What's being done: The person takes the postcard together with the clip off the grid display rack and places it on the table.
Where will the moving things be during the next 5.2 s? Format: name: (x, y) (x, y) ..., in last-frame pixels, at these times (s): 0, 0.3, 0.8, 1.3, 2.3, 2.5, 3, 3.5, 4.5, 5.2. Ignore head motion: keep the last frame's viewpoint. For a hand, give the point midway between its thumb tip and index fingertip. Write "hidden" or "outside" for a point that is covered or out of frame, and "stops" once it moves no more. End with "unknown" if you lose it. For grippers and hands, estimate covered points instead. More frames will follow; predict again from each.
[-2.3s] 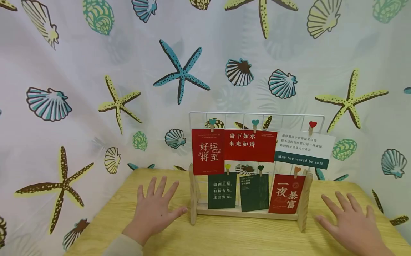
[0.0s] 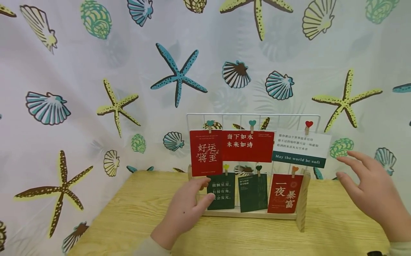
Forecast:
left hand: (202, 180) (211, 178) (225, 171) (240, 166) (259, 156) (259, 154) (259, 150) (258, 148) (259, 152) (260, 152)
right hand: (314, 161) (311, 157) (305, 151) (300, 145) (294, 132) (293, 130) (291, 127) (288, 127) stops

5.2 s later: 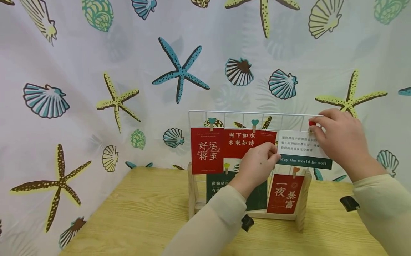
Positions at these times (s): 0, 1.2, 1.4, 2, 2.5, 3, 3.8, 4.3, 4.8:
white postcard with green stripe: (305, 149) (304, 150) (304, 151) (304, 149) (304, 152) (301, 162) (297, 178) (294, 184) (292, 192)
red heart clip: (312, 126) (311, 129) (311, 129) (315, 128) (319, 131) (321, 137) (321, 152) (321, 162) (320, 172)
left hand: (261, 152) (260, 153) (260, 153) (260, 154) (260, 157) (258, 164) (254, 178) (252, 184) (250, 191)
right hand: (291, 125) (292, 127) (292, 127) (296, 125) (300, 128) (303, 134) (303, 147) (303, 156) (301, 164)

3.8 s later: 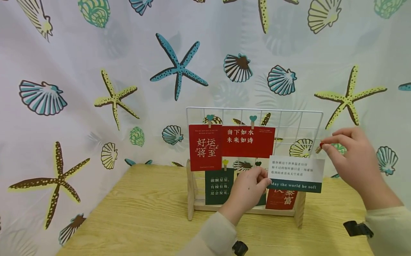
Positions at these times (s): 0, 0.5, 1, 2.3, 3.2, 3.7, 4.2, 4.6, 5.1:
white postcard with green stripe: (296, 174) (293, 181) (290, 189) (281, 206) (278, 208) (276, 212) (276, 217) (276, 220) (277, 225)
red heart clip: (320, 148) (320, 159) (319, 168) (318, 187) (316, 194) (313, 199) (311, 206) (310, 213) (309, 219)
left hand: (252, 175) (251, 181) (248, 188) (242, 202) (239, 204) (239, 207) (239, 211) (239, 215) (238, 219)
right hand: (302, 143) (302, 152) (300, 160) (297, 177) (297, 183) (293, 189) (290, 195) (289, 201) (288, 206)

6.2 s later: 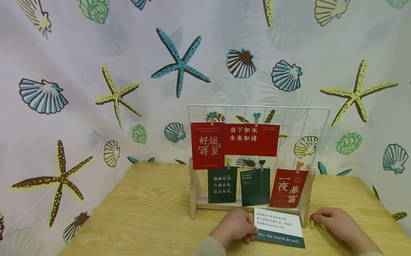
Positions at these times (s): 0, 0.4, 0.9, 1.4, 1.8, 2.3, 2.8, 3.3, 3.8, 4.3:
left hand: (240, 222) (240, 223) (240, 224) (240, 224) (241, 221) (241, 220) (241, 216) (241, 205) (236, 191) (232, 179)
right hand: (290, 206) (291, 207) (290, 209) (290, 205) (291, 202) (295, 199) (297, 194) (302, 184) (296, 177) (282, 163)

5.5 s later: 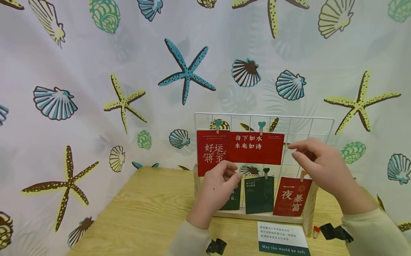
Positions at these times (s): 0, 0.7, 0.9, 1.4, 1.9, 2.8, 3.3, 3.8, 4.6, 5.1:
left hand: (226, 167) (221, 160) (220, 158) stops
right hand: (271, 149) (265, 137) (263, 134) (259, 127) (252, 124) (245, 125) stops

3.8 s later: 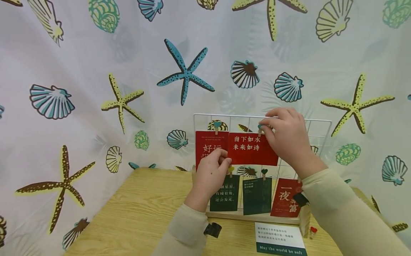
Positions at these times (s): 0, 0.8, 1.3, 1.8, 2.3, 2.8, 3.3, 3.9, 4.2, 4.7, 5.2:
wide red postcard with white text: (254, 149) (254, 150) (255, 151) (254, 157) (256, 169) (261, 185) (268, 197) (274, 211) (275, 215) (279, 225) (284, 244)
teal heart clip: (260, 129) (260, 131) (261, 130) (262, 131) (269, 142) (278, 155) (290, 167) (304, 182) (309, 188) (317, 196) (318, 209)
left hand: (218, 154) (218, 156) (219, 156) (217, 161) (219, 172) (221, 181) (226, 192) (231, 204) (232, 210) (236, 218) (239, 237)
right hand: (245, 125) (245, 126) (247, 125) (249, 126) (256, 136) (264, 148) (274, 160) (287, 173) (290, 178) (296, 187) (295, 199)

